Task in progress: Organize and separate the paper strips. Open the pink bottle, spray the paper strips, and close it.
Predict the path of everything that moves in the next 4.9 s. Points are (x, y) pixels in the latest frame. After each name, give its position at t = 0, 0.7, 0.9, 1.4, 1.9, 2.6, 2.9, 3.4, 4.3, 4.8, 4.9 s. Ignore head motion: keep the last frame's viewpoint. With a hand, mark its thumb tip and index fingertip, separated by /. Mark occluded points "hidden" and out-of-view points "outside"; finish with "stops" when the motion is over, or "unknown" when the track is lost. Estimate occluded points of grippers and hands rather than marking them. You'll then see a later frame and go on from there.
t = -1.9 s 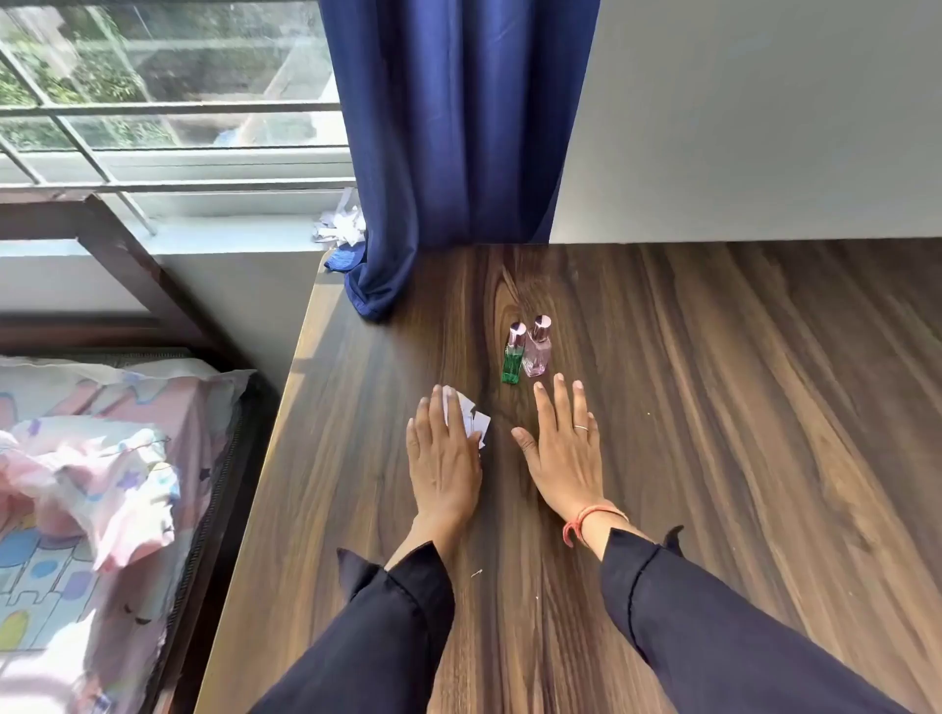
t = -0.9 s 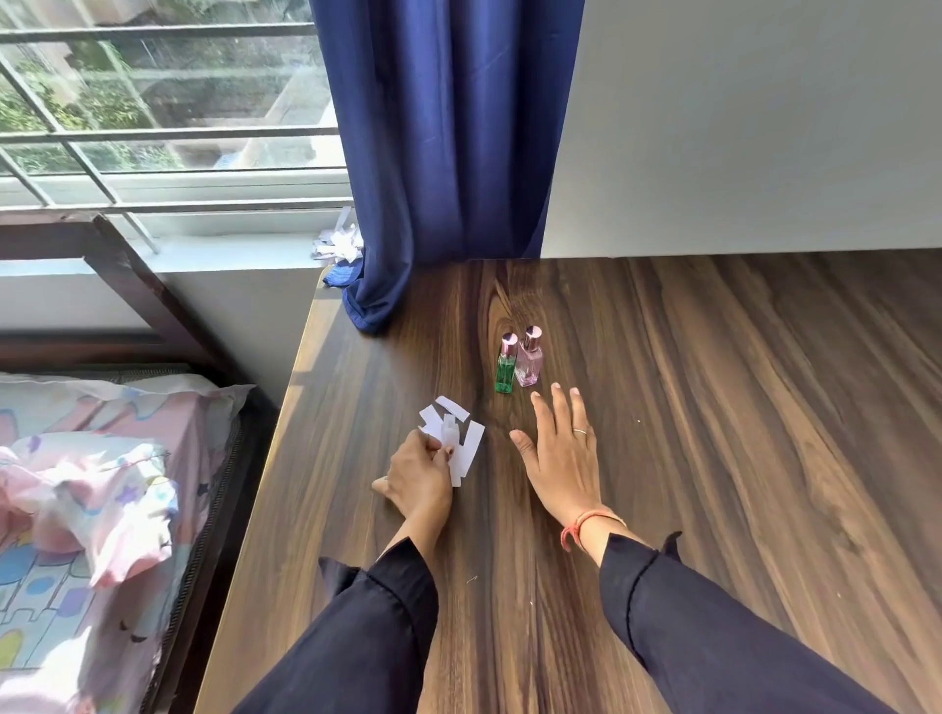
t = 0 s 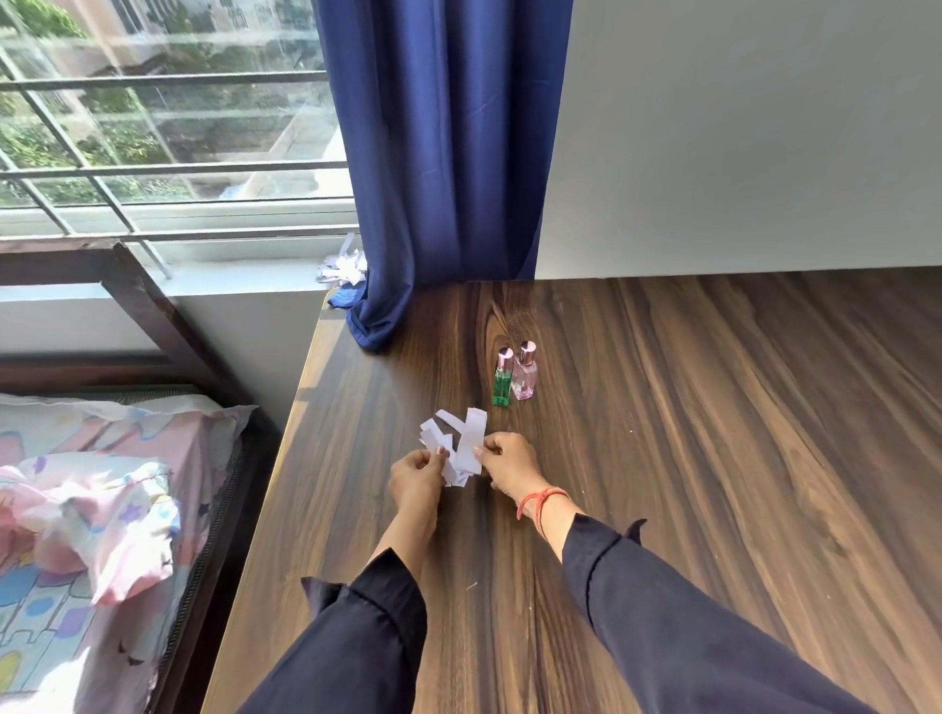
small stack of white paper strips: (471, 440) (479, 435) (482, 434) (474, 444) (480, 449) (499, 433) (510, 438) (497, 431) (464, 477) stops
left hand: (441, 450)/(448, 462) (477, 440)/(479, 448) (482, 447)/(481, 448) (470, 443)/(473, 445) (476, 437)/(483, 443) (477, 417)/(482, 419) (481, 422)/(489, 424) (464, 440)/(459, 443) (460, 438)/(479, 431) (471, 443)/(489, 428) (481, 440)/(494, 429)
right hand: (474, 446)/(475, 454) (473, 435)/(484, 441) (477, 434)/(487, 445) (489, 423)/(493, 445) (484, 424)/(485, 447) (498, 425)/(495, 429) (507, 428)/(505, 434) (486, 413)/(491, 424) (519, 392)/(525, 392) (518, 378)/(528, 370) (523, 376)/(531, 375)

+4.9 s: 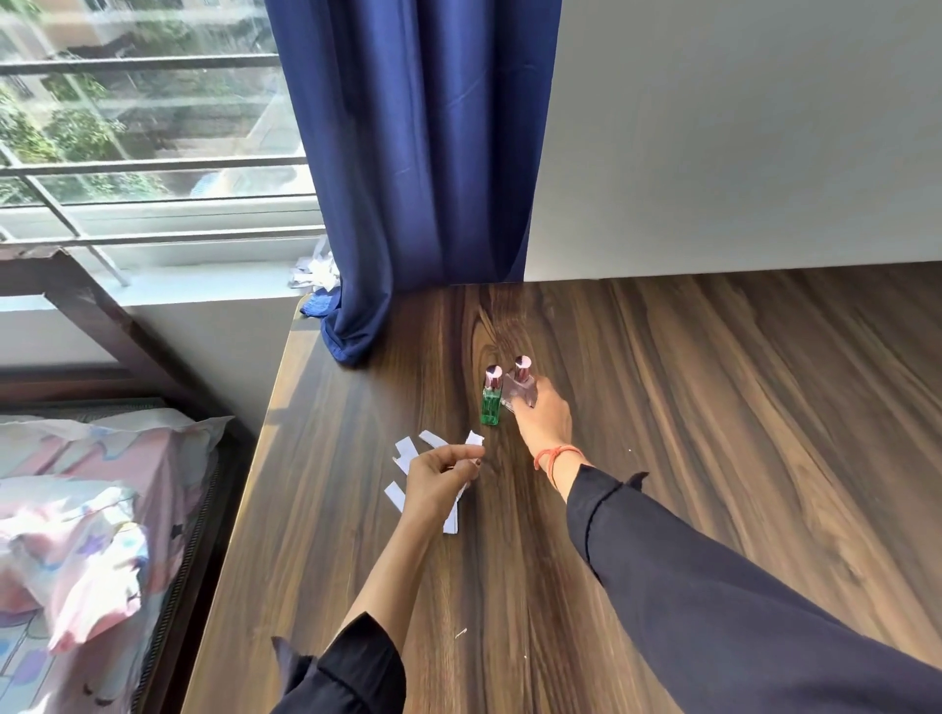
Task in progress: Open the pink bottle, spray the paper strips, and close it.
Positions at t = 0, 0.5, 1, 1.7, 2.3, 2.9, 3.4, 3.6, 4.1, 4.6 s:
pink perfume bottle: (520, 390) (537, 447) (554, 475) (595, 457) (588, 469) (599, 489) (597, 493) (599, 491) (618, 483) (674, 483)
metallic cap of the pink bottle: (523, 365) (527, 419) (549, 446) (509, 513) stops
white paper strip: (471, 448) (500, 429) (544, 437) (499, 499) (477, 493) (574, 482) (572, 483) (574, 482) (583, 478) (600, 511)
left hand: (469, 467)/(483, 456) (524, 437)/(514, 421) (547, 439)/(545, 427) (513, 521)/(513, 502) (470, 505)/(484, 482) (573, 484)/(566, 431) (570, 488)/(566, 433) (572, 484)/(567, 431) (576, 477)/(563, 441) (555, 494)/(590, 486)
right hand: (514, 393)/(522, 391) (523, 450)/(530, 425) (541, 477)/(548, 452) (593, 449)/(603, 442) (585, 444)/(595, 403) (573, 446)/(562, 417) (574, 449)/(564, 434) (578, 447)/(568, 432) (606, 441)/(595, 418) (664, 453)/(670, 429)

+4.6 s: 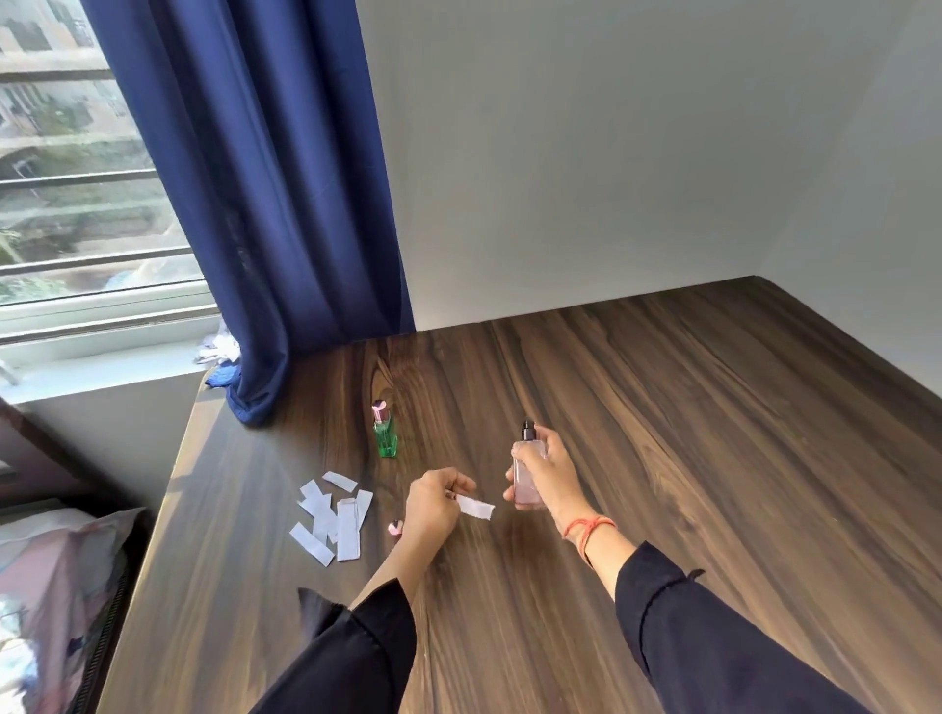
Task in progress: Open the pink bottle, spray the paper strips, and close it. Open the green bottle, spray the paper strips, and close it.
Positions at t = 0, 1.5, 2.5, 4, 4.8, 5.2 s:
pink perfume bottle: (528, 471) (478, 475) stops
metallic cap of the pink bottle: (396, 530) (444, 453) (473, 452) stops
small stack of white paper strips: (347, 530) (347, 530) (347, 530) hidden (330, 512) (353, 511)
left hand: (437, 501)/(469, 490) (454, 461)/(445, 440) (466, 474)/(469, 457) (392, 512)/(389, 496) (326, 524)/(321, 525) (349, 513)/(350, 508)
right hand: (514, 447)/(521, 428) (476, 485)/(463, 468) (493, 483)/(467, 429) (511, 461)/(480, 411) (386, 484)/(368, 465) (352, 502)/(360, 510)

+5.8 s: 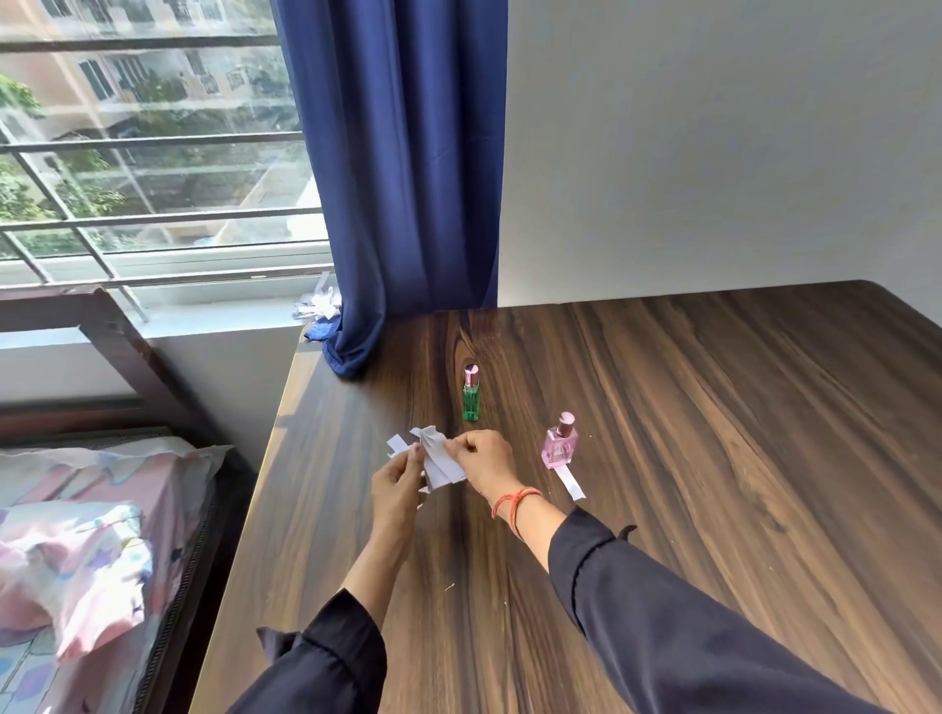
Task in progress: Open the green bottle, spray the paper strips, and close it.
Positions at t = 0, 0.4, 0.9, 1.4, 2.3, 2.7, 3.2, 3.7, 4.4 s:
green perfume bottle: (471, 402) (471, 402) (471, 402) (471, 402) (471, 402) (471, 402) (472, 395) (467, 424) (481, 436)
metallic cap of the green bottle: (471, 374) (471, 374) (471, 374) (471, 374) (471, 374) (471, 374) (471, 374) (461, 399) (461, 359)
white paper strip: hidden hidden (460, 475) (461, 469) (457, 453) (458, 458) (434, 438) (439, 410) (448, 368)
small stack of white paper strips: (442, 462) (445, 473) (440, 477) (435, 481) (425, 481) stops
left hand: (422, 447)/(436, 452) (425, 462)/(435, 459) (437, 453)/(441, 456) (435, 453)/(438, 462) (422, 458)/(413, 462) (452, 433)/(455, 427) (429, 417)/(433, 411) (459, 403)/(452, 392) (467, 363)/(462, 357)
right hand: (445, 438)/(447, 456) (438, 450)/(449, 451) (439, 447)/(450, 455) (438, 451)/(439, 465) (447, 443)/(439, 448) (448, 438)/(448, 440) (446, 391)/(477, 382) (453, 421)/(464, 406) (472, 431)/(477, 408)

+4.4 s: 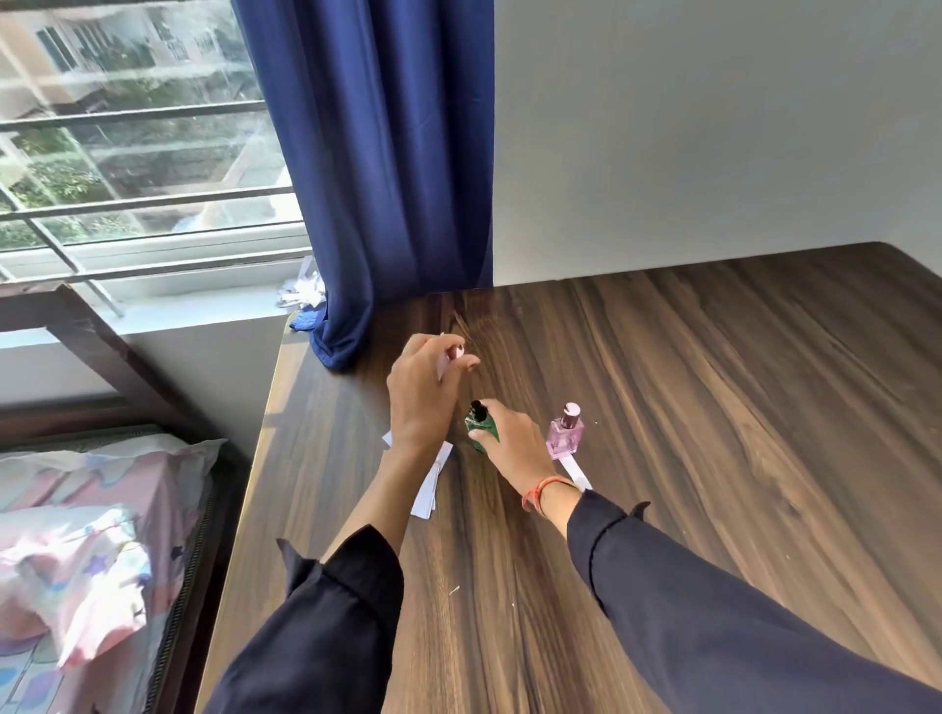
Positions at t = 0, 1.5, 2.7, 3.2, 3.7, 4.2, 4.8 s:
green perfume bottle: (481, 430) (499, 453) (508, 451) (534, 407) (540, 390) (509, 433) (516, 454)
metallic cap of the green bottle: (456, 353) hidden hidden hidden (446, 489) stops
white paper strip: (443, 364) (473, 443) (476, 445) (500, 457) (536, 498) (520, 484) (521, 496)
left hand: (463, 357)/(457, 350) (471, 431)/(462, 407) (466, 436)/(465, 407) (490, 450)/(508, 449) (514, 479)/(543, 479) (540, 546)/(525, 544) (531, 529)/(520, 522)
right hand: (472, 427)/(475, 401) (471, 417)/(463, 397) (488, 417)/(482, 401) (513, 371)/(518, 345) (519, 360)/(523, 358) (489, 430)/(491, 408) (507, 449)/(504, 428)

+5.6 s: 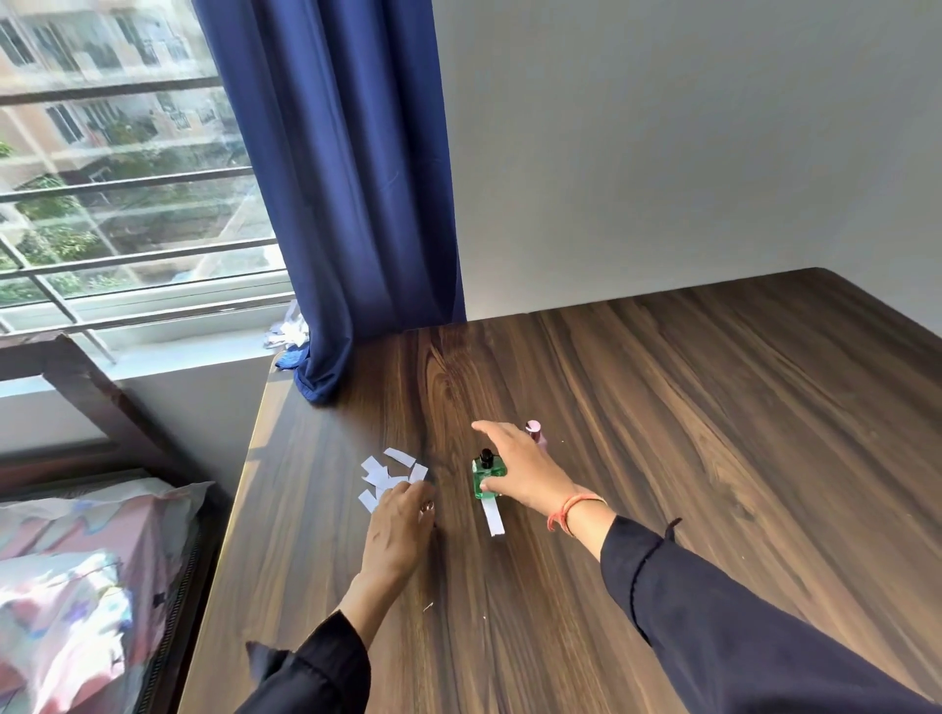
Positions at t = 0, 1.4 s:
metallic cap of the green bottle: (427, 506) (482, 458)
left hand: (425, 504)/(429, 499) (477, 471)/(478, 457)
right hand: (483, 482)/(474, 422) (527, 489)/(497, 452)

